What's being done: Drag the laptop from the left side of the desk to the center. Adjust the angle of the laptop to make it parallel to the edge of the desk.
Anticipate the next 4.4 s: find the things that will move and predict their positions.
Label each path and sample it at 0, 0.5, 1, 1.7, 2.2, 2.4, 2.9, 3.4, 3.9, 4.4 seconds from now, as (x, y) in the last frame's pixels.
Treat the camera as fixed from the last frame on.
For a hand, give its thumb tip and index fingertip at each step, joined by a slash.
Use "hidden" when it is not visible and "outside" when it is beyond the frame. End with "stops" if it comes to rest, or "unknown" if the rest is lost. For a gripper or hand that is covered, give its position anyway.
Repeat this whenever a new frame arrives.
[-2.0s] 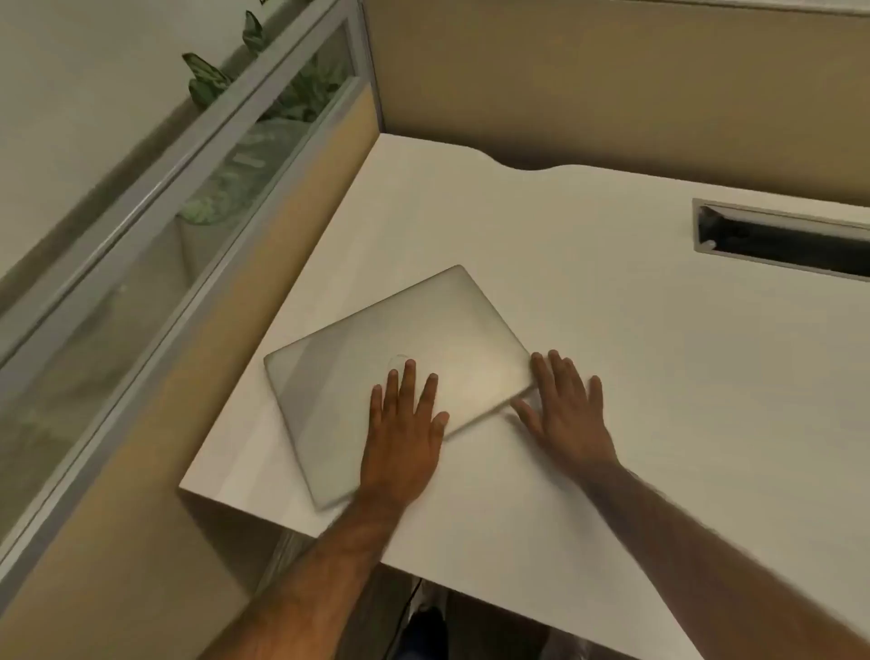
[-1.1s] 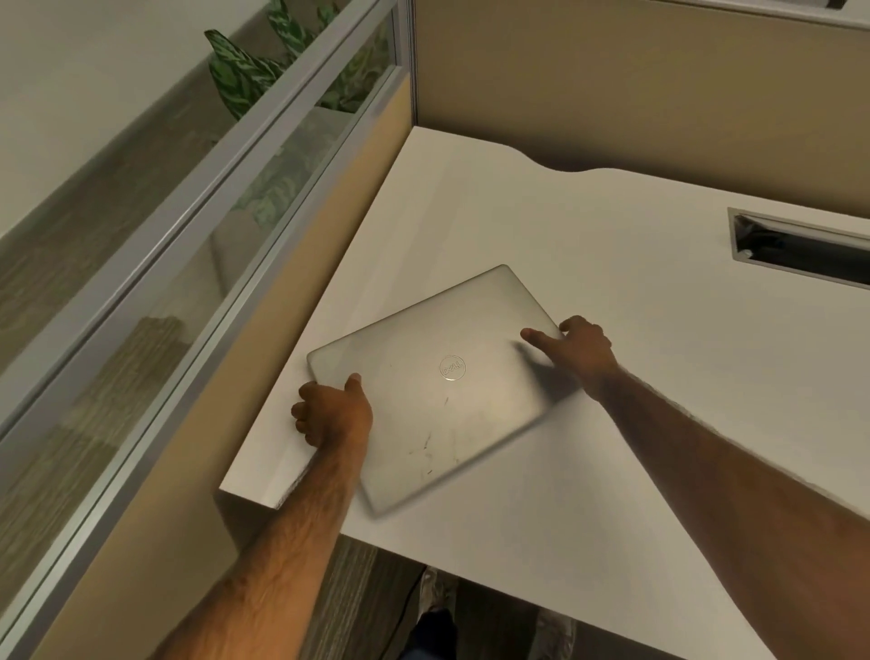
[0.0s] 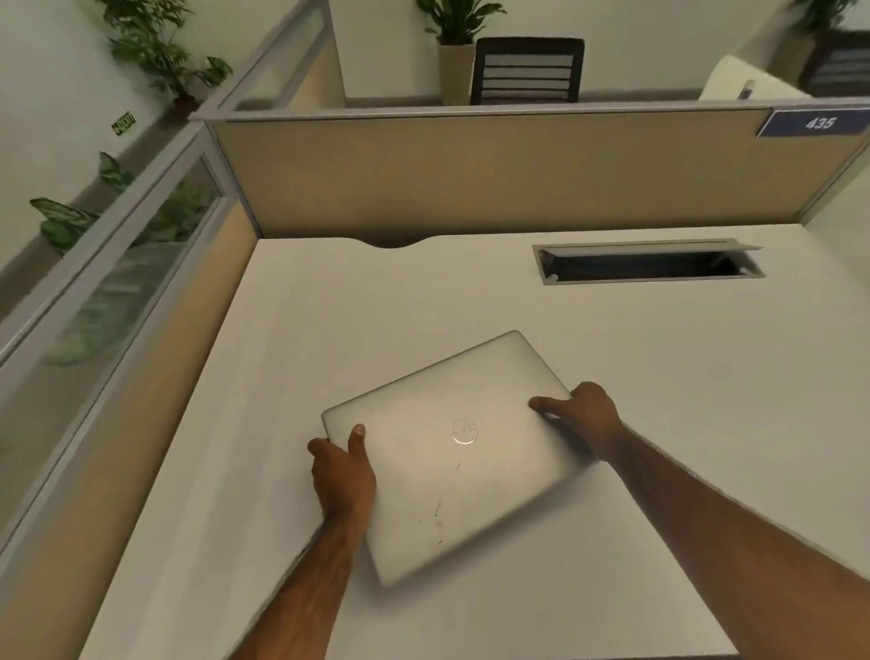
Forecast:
silver Dell laptop: (464, 435) (625, 405) (658, 380) (655, 375) (653, 378) (655, 378) (660, 377) (662, 376) (659, 379) (655, 372)
left hand: (356, 425)/(334, 446) (518, 402)/(490, 424) (563, 378)/(537, 397) (563, 389)/(536, 398) (563, 393)/(541, 401) (563, 389)/(537, 395) (598, 350)/(580, 329) (616, 339)/(588, 328) (612, 342)/(581, 333) (600, 346)/(565, 343)
right hand: (530, 402)/(568, 410) (670, 369)/(709, 376) (701, 353)/(729, 361) (696, 348)/(735, 354) (697, 349)/(723, 355) (704, 354)/(725, 356) (734, 404)/(734, 423) (713, 407)/(712, 414) (708, 412)/(706, 415) (706, 393)/(718, 398)

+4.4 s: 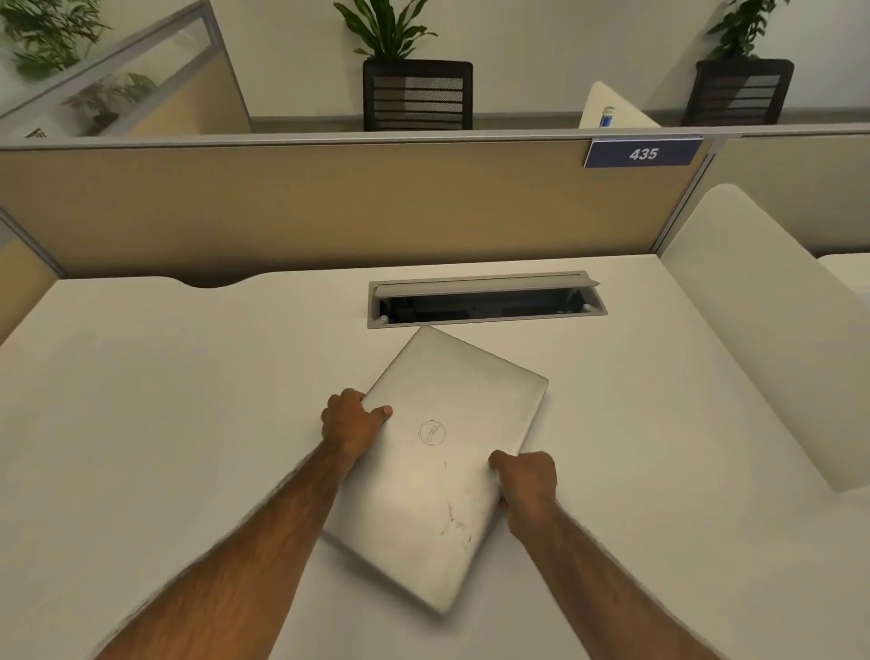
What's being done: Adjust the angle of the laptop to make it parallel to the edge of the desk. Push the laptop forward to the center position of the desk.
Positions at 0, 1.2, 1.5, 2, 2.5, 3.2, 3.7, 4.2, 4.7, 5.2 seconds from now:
silver Dell laptop: (432, 441) (443, 444) (443, 443) (454, 432) (453, 430) (463, 428) stops
left hand: (389, 406)/(362, 401) (391, 442)/(361, 445) (389, 440)/(356, 441) (404, 447)/(380, 456) (459, 502)/(454, 498) (483, 496)/(469, 489) (490, 486)/(488, 483) (488, 495)/(491, 492) (369, 435)/(350, 426) (377, 426)/(353, 425)
right hand: (491, 463)/(499, 470) (499, 432)/(520, 436) (490, 423)/(510, 435) (484, 390)/(508, 399) (425, 360)/(450, 362) (427, 372)/(447, 373) (424, 370)/(441, 362) (433, 374)/(444, 360) (556, 411)/(586, 403) (541, 423)/(563, 425)

